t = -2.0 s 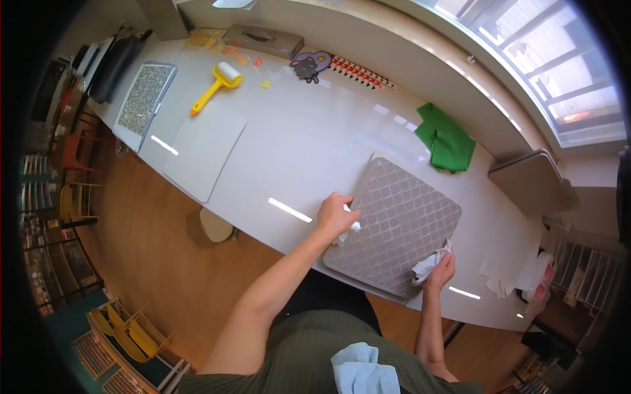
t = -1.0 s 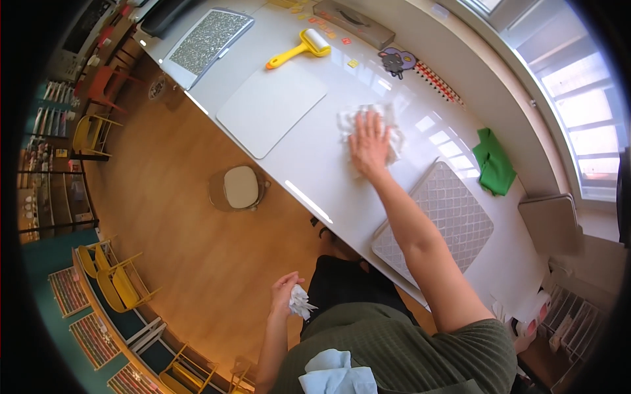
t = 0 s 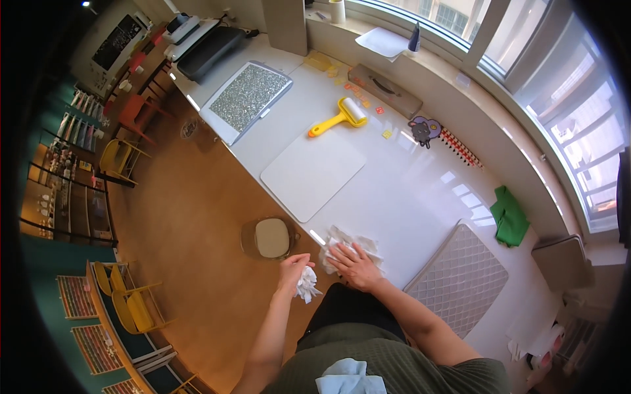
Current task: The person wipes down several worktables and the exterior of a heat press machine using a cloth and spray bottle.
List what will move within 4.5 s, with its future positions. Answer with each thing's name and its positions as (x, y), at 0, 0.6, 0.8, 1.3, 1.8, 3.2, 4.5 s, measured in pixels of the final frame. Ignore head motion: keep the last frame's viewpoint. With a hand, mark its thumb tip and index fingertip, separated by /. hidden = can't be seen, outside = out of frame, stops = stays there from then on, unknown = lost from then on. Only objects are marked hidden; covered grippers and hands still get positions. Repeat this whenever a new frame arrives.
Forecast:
yellow lint roller: (341, 117) (341, 117) (347, 119) (345, 93) (312, 44) (318, 51) (318, 51)
white wiping cloth: (351, 252) (396, 191) (395, 186) (389, 182) (385, 181) (337, 136) (308, 153)
crumpled white cloth: (307, 284) (312, 175) (317, 154) (329, 100) (296, 36) (246, 203) (307, 253)
flat white board: (313, 172) (313, 172) (313, 172) (313, 172) (313, 172) (313, 172) (318, 187)
left hand: (308, 255)/(310, 256) (315, 162)/(308, 153) (322, 141)/(316, 136) (337, 98)/(335, 87) (303, 32)/(300, 28) (251, 183)/(252, 185) (308, 234)/(306, 238)
right hand: (341, 270)/(332, 253) (390, 197)/(388, 182) (390, 186)/(387, 174) (385, 182)/(382, 169) (383, 183)/(380, 169) (333, 139)/(324, 127) (311, 155)/(309, 151)

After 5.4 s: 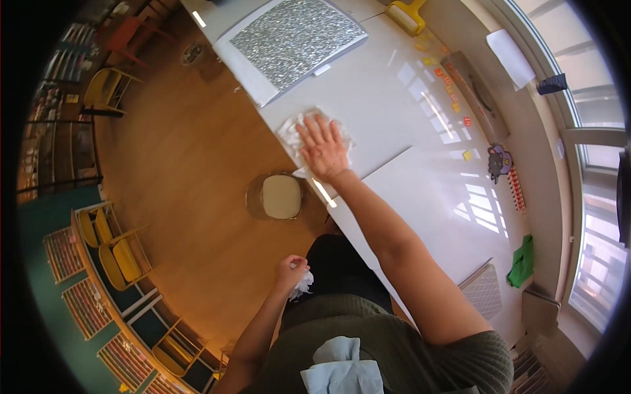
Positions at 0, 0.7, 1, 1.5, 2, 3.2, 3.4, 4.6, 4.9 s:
silver glitter pad with white border: (293, 43) (293, 43) (293, 43) (293, 43) (293, 43) (222, 80) (217, 85) (208, 95) (207, 91)
white wiping cloth: (313, 140) (336, 131) (333, 147) (323, 140) (353, 95) (343, 30) outside (292, 6) (366, 62)
crumpled white cloth: (303, 283) (253, 301) (241, 305) (225, 276) (212, 85) hidden hidden hidden hidden
left hand: (305, 260)/(305, 261) (244, 284)/(247, 284) (232, 289)/(236, 291) (222, 263)/(223, 263) (222, 70)/(218, 62) (186, 94)/(186, 95) (180, 104)/(182, 104) (174, 125)/(176, 125) (175, 124)/(177, 124)
right hand: (302, 149)/(300, 125) (322, 134)/(332, 113) (319, 140)/(338, 121) (309, 135)/(327, 118) (340, 92)/(358, 77) (331, 26)/(353, 20) outside (285, 7)/outside (353, 56)/(374, 50)

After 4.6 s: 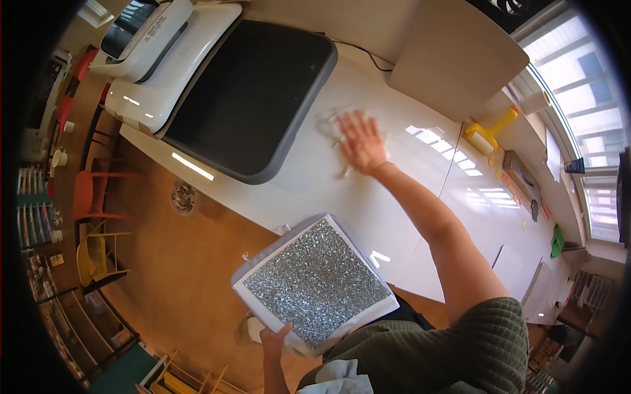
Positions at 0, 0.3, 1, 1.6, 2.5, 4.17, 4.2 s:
silver glitter pad with white border: (314, 284) (314, 285) (305, 311) (399, 172) (418, 161) (157, 166) (157, 166)
white wiping cloth: (353, 138) (455, 190) (354, 215) (456, 266) (345, 236) (148, 135) (147, 134)
left hand: (290, 326)/(284, 321) (291, 324)/(285, 319) (267, 361)/(250, 349) (343, 163)/(336, 153) (373, 176)/(358, 151) (167, 263)/(173, 264) (165, 261)/(171, 262)
right hand: (345, 141)/(341, 118) (440, 185)/(455, 173) (352, 237)/(335, 222) (447, 276)/(455, 259) (329, 255)/(318, 235) (153, 149)/(146, 132) (150, 147)/(143, 130)

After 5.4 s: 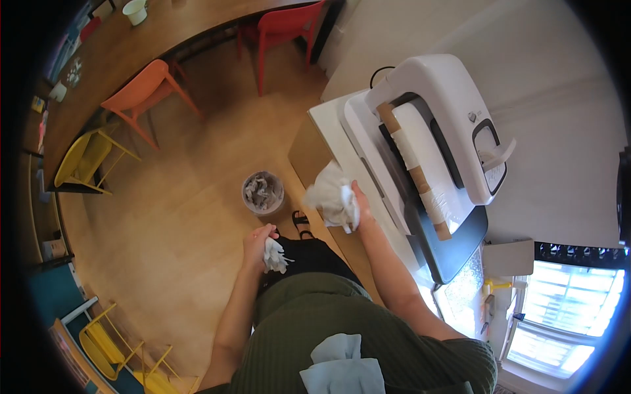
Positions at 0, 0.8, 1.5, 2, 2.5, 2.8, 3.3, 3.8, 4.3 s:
white wiping cloth: (332, 197) (368, 147) (381, 211) (377, 148) (301, 165) (366, 126) (388, 187) (378, 221) (359, 149)
crumpled white cloth: (275, 255) (268, 264) (276, 255) (263, 280) (271, 280) (268, 271) (271, 265) (267, 268) (266, 284)
left hand: (270, 225)/(274, 229) (262, 235)/(265, 239) (272, 226)/(277, 230) (252, 252)/(257, 255) (261, 253)/(265, 256) (257, 244)/(262, 245) (264, 237)/(268, 239) (261, 241)/(265, 243) (252, 259)/(257, 260)
right hand: (353, 180)/(333, 182) (358, 158)/(367, 142) (376, 203)/(379, 200) (370, 151)/(373, 150) (292, 148)/(295, 148) (356, 131)/(360, 119) (385, 179)/(387, 178) (375, 206)/(377, 208) (350, 152)/(350, 140)

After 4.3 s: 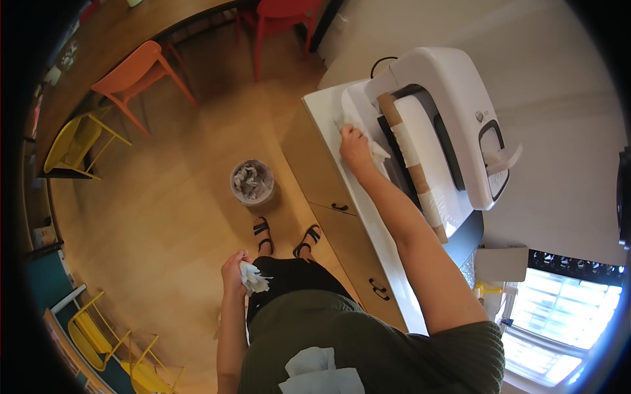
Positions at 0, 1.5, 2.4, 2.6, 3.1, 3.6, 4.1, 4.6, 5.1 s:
white wiping cloth: (361, 141) (382, 300) (396, 306) (399, 306) (397, 311) (402, 309) (404, 309) (405, 302) (404, 299)
crumpled white cloth: (253, 278) hidden (457, 206) (470, 186) (485, 168) (459, 172) (443, 187) (383, 109) (421, 165)
left hand: (240, 251)/(245, 252) (360, 168)/(369, 155) (450, 210)/(465, 204) (466, 189)/(479, 185) (480, 166)/(481, 163) (451, 181)/(451, 178) (436, 195)/(439, 185) (400, 104)/(397, 100) (420, 170)/(421, 165)
right hand: (351, 144)/(351, 131) (376, 293)/(372, 295) (389, 300)/(386, 296) (393, 301)/(389, 298) (393, 305)/(390, 303) (397, 302)/(393, 300) (398, 302)/(394, 299) (400, 298)/(396, 295) (399, 294)/(396, 292)

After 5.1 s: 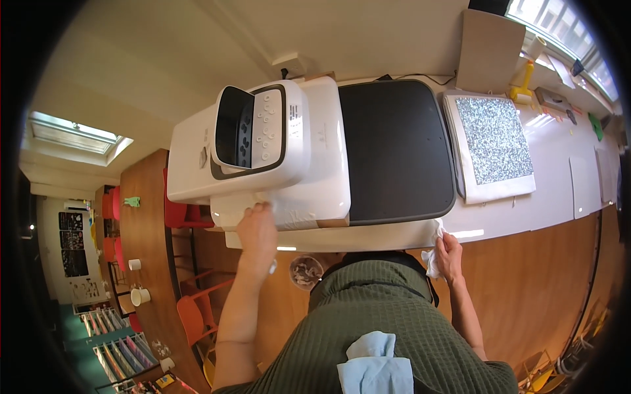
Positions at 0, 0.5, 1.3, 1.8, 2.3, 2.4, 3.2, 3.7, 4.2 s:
white wiping cloth: (434, 251) (453, 248) (457, 242) (452, 250) (447, 222) (446, 228) stops
crumpled white cloth: (263, 212) (336, 163) (335, 121) (396, 164) (390, 181) (391, 187) (350, 195) (334, 160) (330, 165)
left hand: (265, 217)/(267, 208) (343, 171)/(337, 161) (327, 93)/(325, 86) (399, 136)/(404, 130) (365, 157)/(388, 151) (371, 163)/(389, 155) (353, 203)/(365, 188) (333, 219)/(354, 209) (341, 236)/(342, 226)
right hand: (440, 238)/(439, 237) (455, 238)/(453, 234) (459, 232)/(456, 230) (454, 239)/(453, 239) (456, 213)/(454, 200) (468, 207)/(468, 195) (362, 215)/(354, 180) (345, 160)/(323, 146) (327, 189)/(337, 148)

